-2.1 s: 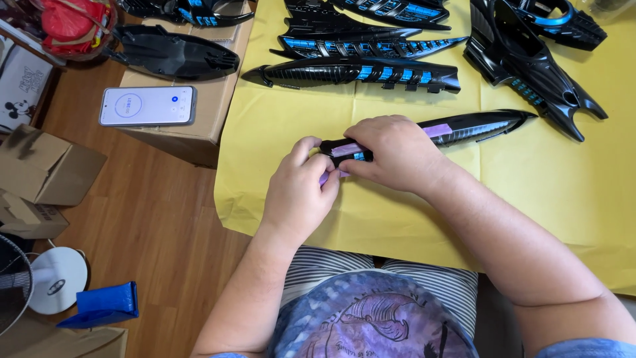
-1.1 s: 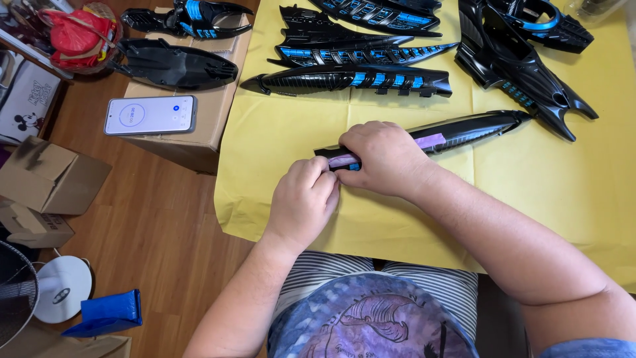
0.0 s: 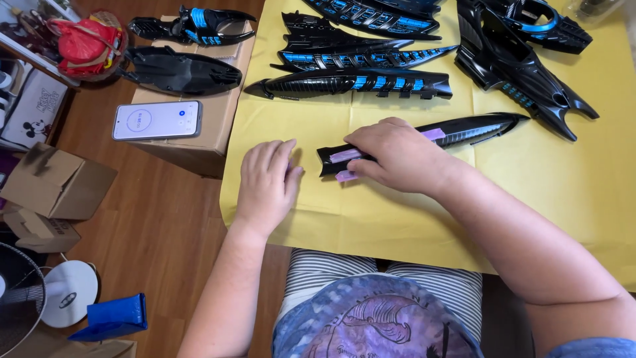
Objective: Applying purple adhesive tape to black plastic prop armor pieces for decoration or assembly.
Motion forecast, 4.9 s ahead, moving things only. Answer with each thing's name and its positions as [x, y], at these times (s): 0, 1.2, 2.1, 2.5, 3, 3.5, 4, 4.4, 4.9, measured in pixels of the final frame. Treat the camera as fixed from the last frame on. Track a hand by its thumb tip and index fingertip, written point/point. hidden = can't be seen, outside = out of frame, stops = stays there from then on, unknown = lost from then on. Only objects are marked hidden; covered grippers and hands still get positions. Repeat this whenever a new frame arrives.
long black and blue plastic armor piece: [420, 139] [442, 134] [423, 135] stops
purple tape roll: hidden [277, 167] [277, 167] [279, 169] [281, 171] [366, 228] [367, 225] [367, 216] [371, 211]
left hand: [298, 167]/[294, 142] [370, 159]/[365, 132] [367, 155]/[365, 132] [317, 145]/[323, 129] [287, 184]/[283, 177] [372, 242]/[367, 233] [384, 232]/[359, 237] [382, 229]/[380, 227] [379, 229]/[381, 223]
right hand: [349, 166]/[348, 146] [375, 159]/[385, 129] [398, 156]/[408, 119] [444, 150]/[453, 119] [432, 205]/[431, 203] [384, 232]/[386, 231] [400, 240]/[410, 242] [398, 232]/[406, 230] [393, 228]/[396, 223]

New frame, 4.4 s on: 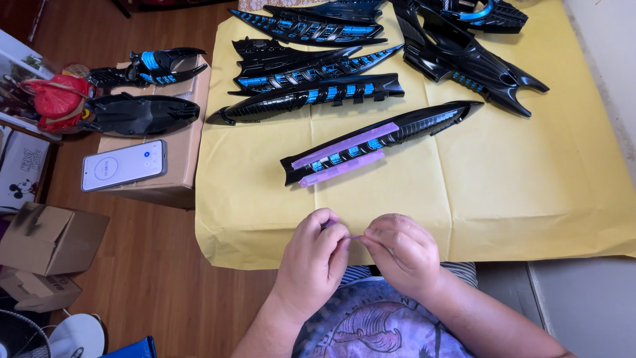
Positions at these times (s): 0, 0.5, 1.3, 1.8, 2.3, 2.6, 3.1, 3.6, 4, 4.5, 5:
long black and blue plastic armor piece: [379, 138] [379, 138] [379, 138] [378, 135] [385, 132] [401, 108] [350, 129] [355, 136] [356, 137] [351, 138] [345, 138]
purple tape roll: [330, 228] [332, 222] [275, 194] [246, 180] stops
small piece of purple tape: [356, 237] [352, 233] [431, 175] [476, 143] [469, 122] [485, 123] [417, 121] [387, 126] [387, 131] [388, 125] [377, 135]
left hand: [345, 238]/[344, 237] [343, 238]/[343, 233] [256, 175]/[258, 162] [359, 154]/[356, 129] [376, 150]/[367, 134] [378, 152]/[380, 117] [370, 205]/[337, 162] [365, 206]/[327, 163] [363, 208]/[323, 164] [360, 207]/[317, 163] [360, 214]/[329, 173]
right hand: [363, 238]/[370, 235] [356, 235]/[357, 230] [389, 210]/[389, 199] [452, 171]/[479, 139] [446, 152]/[474, 120] [440, 169]/[498, 120] [383, 197]/[421, 114] [368, 196]/[388, 117] [366, 191]/[384, 120] [365, 189]/[388, 120] [361, 199]/[374, 128]

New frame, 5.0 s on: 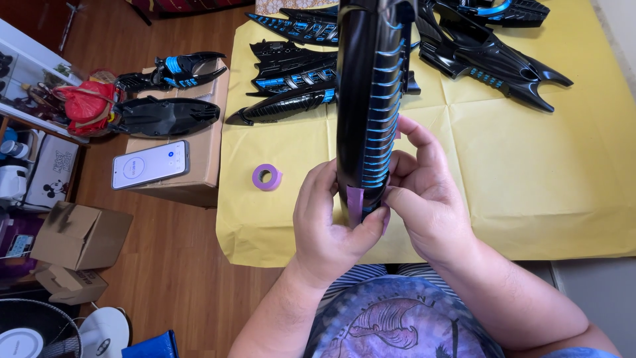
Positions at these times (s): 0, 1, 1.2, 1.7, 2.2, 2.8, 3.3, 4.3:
long black and blue plastic armor piece: [366, 134] [364, 140] [363, 141] [358, 140] [356, 159] [369, 178] [362, 180] [371, 190]
small piece of purple tape: [399, 130] [433, 140] [427, 138] [428, 138] [416, 165] [411, 181] [409, 199] [381, 188]
left hand: [382, 207]/[351, 167] [382, 210]/[366, 175] [381, 206]/[367, 178] [377, 203]/[369, 175] [359, 200]/[362, 179] [358, 196]/[364, 179] [348, 187]/[361, 174] [359, 195]/[370, 184]
right hand: [383, 193]/[396, 123] [387, 204]/[439, 137] [384, 200]/[432, 132] [381, 197]/[435, 134] [430, 173]/[421, 162] [411, 183]/[412, 172] [411, 199]/[410, 200] [385, 182]/[375, 153]

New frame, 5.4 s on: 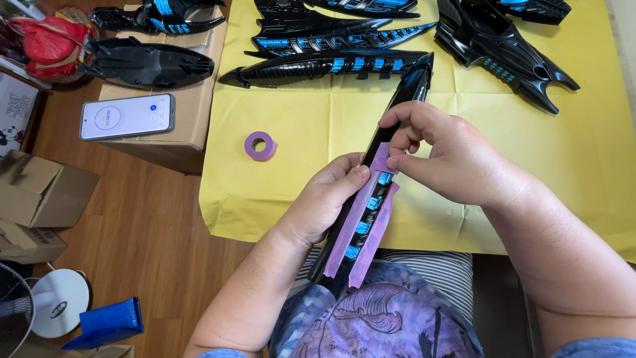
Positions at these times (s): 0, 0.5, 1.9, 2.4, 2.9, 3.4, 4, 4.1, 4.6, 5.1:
left hand: [367, 168]/[378, 165] [366, 168]/[378, 165] [364, 166]/[371, 175] [365, 164]/[373, 173] [364, 164]/[371, 174] [364, 165]/[372, 174] [366, 168]/[373, 178] [367, 168]/[375, 178] [360, 168]/[374, 178] [368, 173]/[385, 179]
right hand: [392, 158]/[383, 128] [391, 156]/[384, 124] [393, 156]/[384, 130] [388, 154]/[384, 131] [384, 154]/[381, 132] [381, 157]/[379, 133] [383, 163]/[381, 138] [383, 164]/[384, 139] [409, 145]/[395, 142] [412, 188]/[373, 163]

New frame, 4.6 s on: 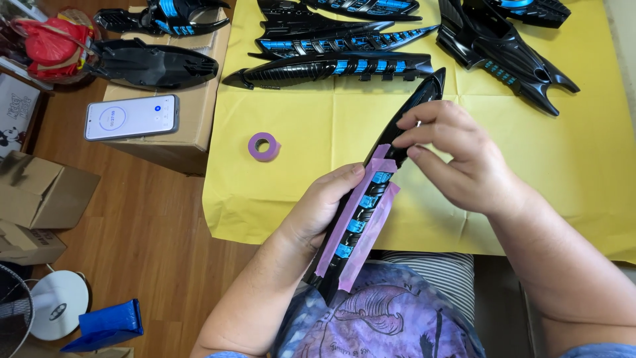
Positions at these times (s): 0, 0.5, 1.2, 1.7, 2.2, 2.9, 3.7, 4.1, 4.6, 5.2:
long black and blue plastic armor piece: [380, 174] [390, 178] [385, 161] [379, 131] [377, 131] [381, 136] [383, 151] [381, 146] [382, 146] [380, 166]
left hand: [364, 168]/[377, 179] [371, 174]/[388, 179] [374, 164]/[383, 163] [378, 181]/[357, 147] [377, 181]/[358, 146] [375, 177]/[367, 154] [370, 173]/[374, 165] [373, 174]/[372, 164] [374, 175]/[373, 163] [362, 166]/[373, 179]
right hand: [413, 146]/[398, 143] [416, 188]/[376, 163] [409, 162]/[409, 156] [395, 175]/[394, 174] [394, 175]/[394, 178] [395, 171]/[395, 181] [395, 171]/[395, 179] [396, 172]/[396, 179] [395, 172]/[396, 178] [422, 156]/[424, 158]

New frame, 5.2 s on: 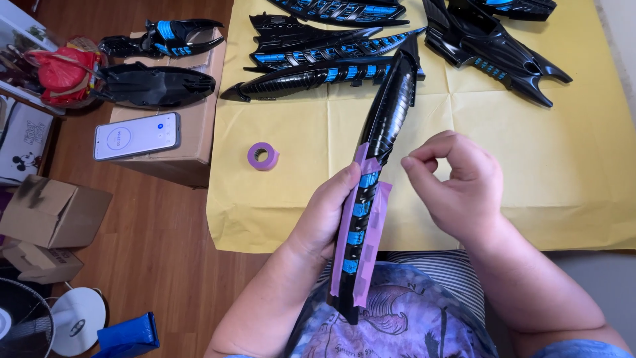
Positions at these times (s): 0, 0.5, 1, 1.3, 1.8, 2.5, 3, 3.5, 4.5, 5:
long black and blue plastic armor piece: [373, 169] [373, 172] [374, 175] [362, 171] [364, 170] [366, 153] [372, 158] [375, 167] [375, 174] [379, 176]
left hand: [355, 170]/[367, 181] [357, 158]/[378, 177] [356, 161]/[375, 175] [352, 153]/[370, 184] [353, 154]/[372, 184] [355, 160]/[361, 161] [362, 165]/[367, 165] [367, 166]/[373, 171] [367, 151]/[381, 176] [371, 159]/[373, 177]
right hand: [412, 157]/[413, 158] [388, 154]/[389, 148] [382, 163]/[382, 142] [393, 139]/[392, 128] [391, 139]/[388, 137] [386, 159]/[386, 155] [391, 159]/[387, 162] [387, 160]/[393, 164] [390, 157]/[389, 158] [396, 160]/[395, 165]

